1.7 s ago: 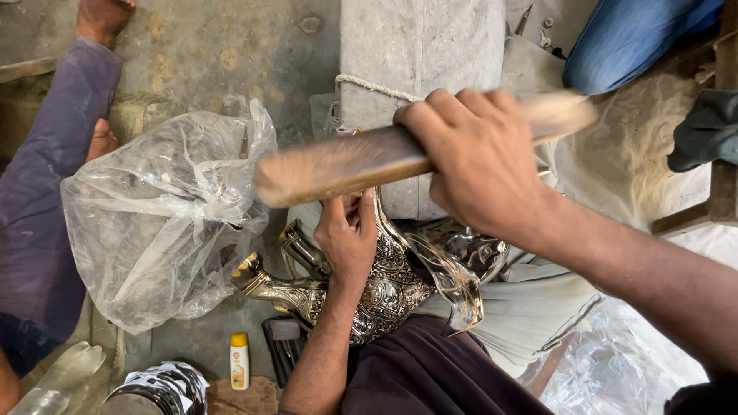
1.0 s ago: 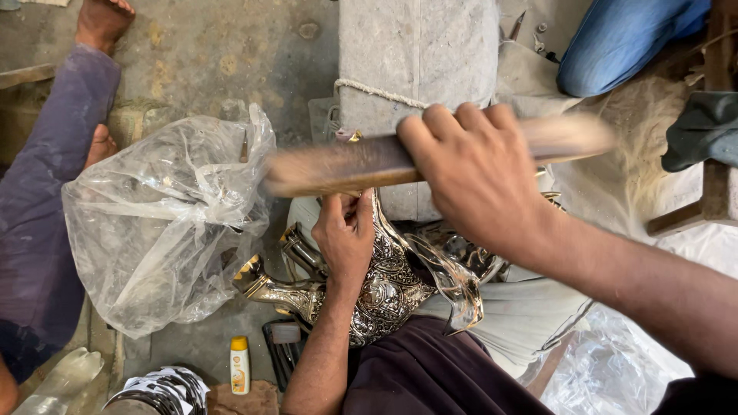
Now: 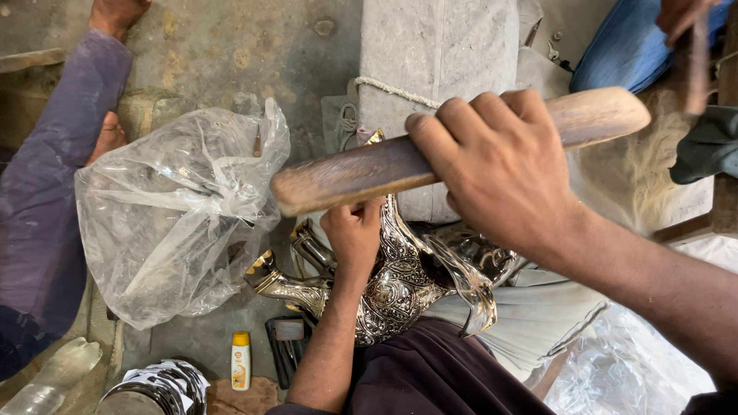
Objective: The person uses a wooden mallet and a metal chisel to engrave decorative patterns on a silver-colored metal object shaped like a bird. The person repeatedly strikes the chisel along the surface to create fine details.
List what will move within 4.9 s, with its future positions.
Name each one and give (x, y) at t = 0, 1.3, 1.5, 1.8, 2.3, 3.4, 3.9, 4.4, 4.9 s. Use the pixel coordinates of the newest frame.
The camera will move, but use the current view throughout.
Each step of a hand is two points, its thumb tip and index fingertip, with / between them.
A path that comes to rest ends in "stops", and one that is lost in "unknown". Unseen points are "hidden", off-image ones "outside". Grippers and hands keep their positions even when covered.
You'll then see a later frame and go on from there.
flat wooden mallet stick: (461, 150) (495, 118) (504, 117) (436, 122) (514, 130) (539, 213) (531, 175) (541, 210) (534, 197)
small metal chisel: hidden (368, 180) (369, 181) (365, 174) (374, 178) (415, 165) (414, 159) (414, 169) (419, 165)
left hand: (373, 191)/(367, 192) (384, 183)/(370, 179) (384, 183)/(370, 177) (385, 184)/(371, 177) (387, 181)/(373, 173) (416, 183)/(415, 150) (415, 179)/(413, 148) (416, 183)/(415, 154) (419, 184)/(421, 154)
right hand: (440, 150)/(423, 123) (454, 127)/(449, 108) (458, 124)/(448, 104) (466, 128)/(453, 106) (476, 133)/(461, 110) (541, 260)/(559, 194) (546, 222)/(546, 167) (540, 222)/(544, 171) (535, 229)/(549, 177)

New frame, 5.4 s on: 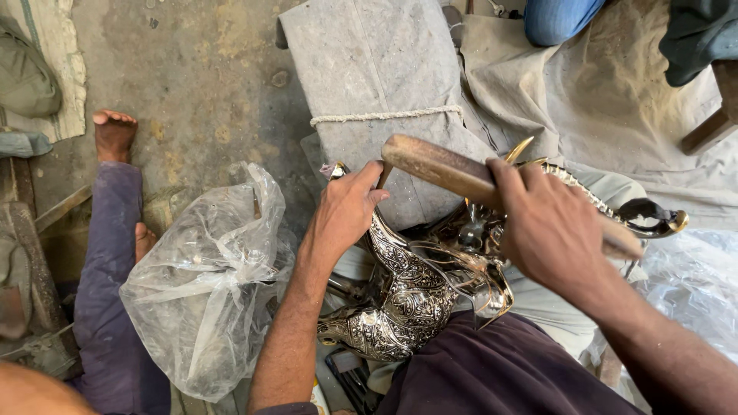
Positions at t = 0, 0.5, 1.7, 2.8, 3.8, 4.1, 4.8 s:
flat wooden mallet stick: (511, 194) (507, 171) (463, 118) (429, 118) (404, 152) (383, 153) (356, 174)
small metal chisel: (383, 178) (342, 180) (356, 196) (355, 183) hidden hidden hidden
left hand: (389, 192)/(379, 164) (360, 185)/(346, 164) (369, 193)/(358, 188) (370, 191)/(360, 182) (358, 207)/(345, 202) stops
right hand: (514, 207)/(504, 151) (529, 204)/(519, 149) (452, 130)/(434, 109) (452, 122)/(441, 112) (397, 159)/(366, 138) (356, 168)/(352, 157) (353, 172)/(354, 159)

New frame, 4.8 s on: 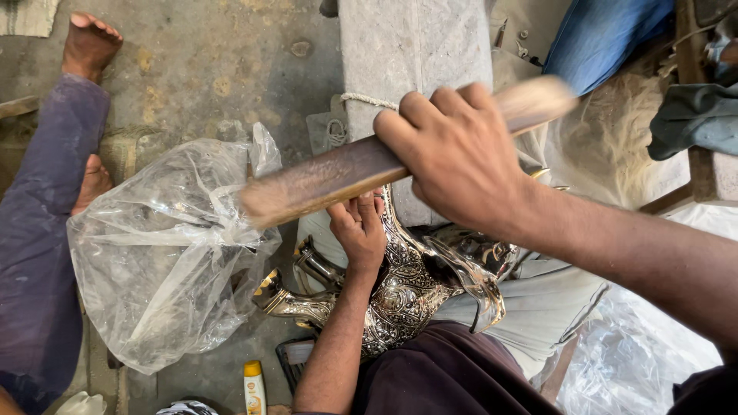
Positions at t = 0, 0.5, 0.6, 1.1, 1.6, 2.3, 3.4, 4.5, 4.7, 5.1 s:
flat wooden mallet stick: (409, 152) (454, 136) (418, 150) (408, 154) (497, 147) (534, 138) (502, 107) (481, 125) stops
left hand: (366, 191)/(358, 193) (365, 190)/(357, 184) (365, 190)/(358, 185) (369, 190)/(362, 187) (348, 190)/(329, 185) (397, 183)/(387, 171) (401, 188)/(393, 172) stops
right hand: (406, 149)/(413, 136) (400, 147)/(407, 136) (399, 148)/(409, 136) (407, 150)/(404, 132) (465, 150)/(461, 123) (547, 164)/(545, 119) (503, 138)/(498, 113) (496, 137)/(484, 120) (503, 138)/(489, 117) (496, 138)/(491, 121)

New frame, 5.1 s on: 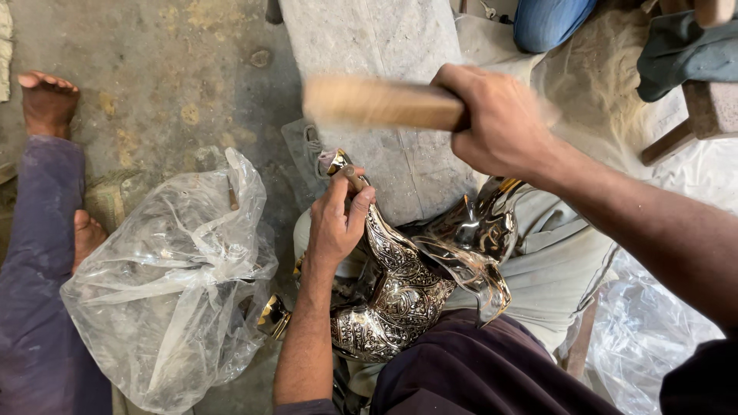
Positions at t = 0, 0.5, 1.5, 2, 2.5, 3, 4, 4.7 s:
flat wooden mallet stick: (436, 108) (469, 124) (448, 151) (434, 161) (419, 165) (388, 109) (471, 182) (471, 166)
small metal chisel: (356, 181) (349, 185) (358, 193) (360, 195) (362, 197) (363, 188) (393, 185) (357, 197)
left hand: (369, 188)/(364, 175) (364, 192)/(357, 183) (374, 196)/(367, 188) (374, 195)/(367, 190) (377, 197)/(371, 190) (375, 196)/(368, 188) (397, 201)/(389, 180) (376, 204)/(361, 191)
right hand: (457, 118)/(448, 102) (482, 129)/(463, 106) (449, 157)/(438, 132) (433, 155)/(418, 127) (421, 156)/(418, 128) (440, 153)/(424, 122) (490, 202)/(494, 171) (466, 203)/(481, 152)

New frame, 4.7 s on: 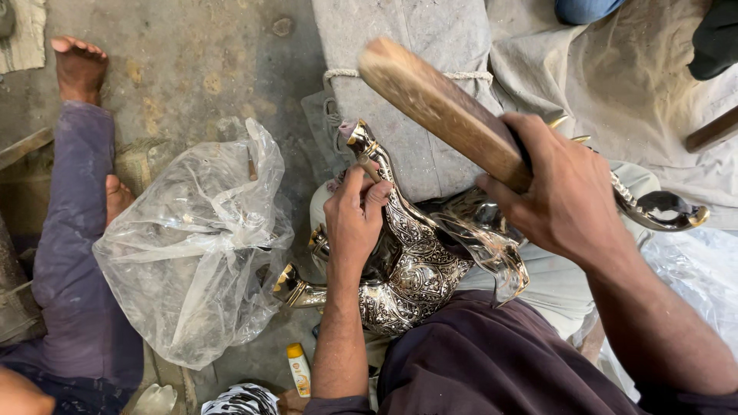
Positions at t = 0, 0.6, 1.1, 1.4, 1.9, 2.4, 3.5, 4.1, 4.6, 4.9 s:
flat wooden mallet stick: (490, 144) (631, 155) (612, 211) (635, 239) (601, 246) (585, 237) (523, 134) (530, 141) (529, 148) (508, 134)
small metal chisel: (372, 173) (270, 281) (314, 299) (300, 303) (293, 309) (252, 295) (383, 141) (388, 137) stops
engraved metal elephant figurine: (424, 265) (418, 268) (409, 258) (410, 263) (402, 267) (400, 272) (404, 284) stops
left hand: (391, 181)/(376, 168) (290, 280)/(277, 273) (323, 307)/(330, 300) (312, 313)/(316, 304) (303, 316)/(302, 308) (275, 293)/(259, 283) (390, 163)/(380, 133) (393, 159)/(384, 132) stops
right hand: (483, 182)/(502, 129) (602, 212)/(647, 187) (580, 228)/(590, 223) (593, 256)/(607, 253) (569, 262)/(581, 252) (557, 250)/(579, 251) (537, 161)/(535, 109) (530, 151)/(514, 110) (529, 153)/(524, 105) (527, 159)/(521, 112)

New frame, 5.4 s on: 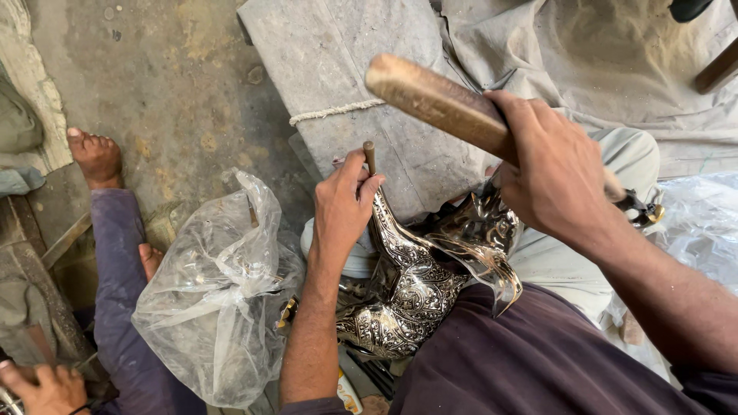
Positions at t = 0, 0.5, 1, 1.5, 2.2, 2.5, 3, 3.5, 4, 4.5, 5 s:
flat wooden mallet stick: (496, 129) (521, 145) (519, 136) (488, 136) (491, 143) (509, 151) (421, 86) (406, 87) (399, 106) (419, 111) (402, 115)
small metal chisel: (370, 160) (367, 162) (365, 169) (366, 168) (368, 167) (359, 174) (349, 180) stops
left hand: (383, 176)/(368, 154) (381, 176)/(365, 156) (382, 178)/(364, 167) (382, 180)/(366, 163) (381, 181)/(367, 166) (373, 183)/(357, 174) (366, 186)/(351, 180) (369, 187)/(354, 184) stops
right hand: (507, 158)/(496, 97) (508, 148)/(493, 107) (501, 130)/(481, 102) (494, 141)/(476, 108) (499, 147)/(477, 115) (492, 150)/(478, 117) (442, 108)/(423, 71) (431, 107)/(409, 86) (421, 111)/(409, 94) (405, 118)/(393, 101) (409, 124)/(395, 112)

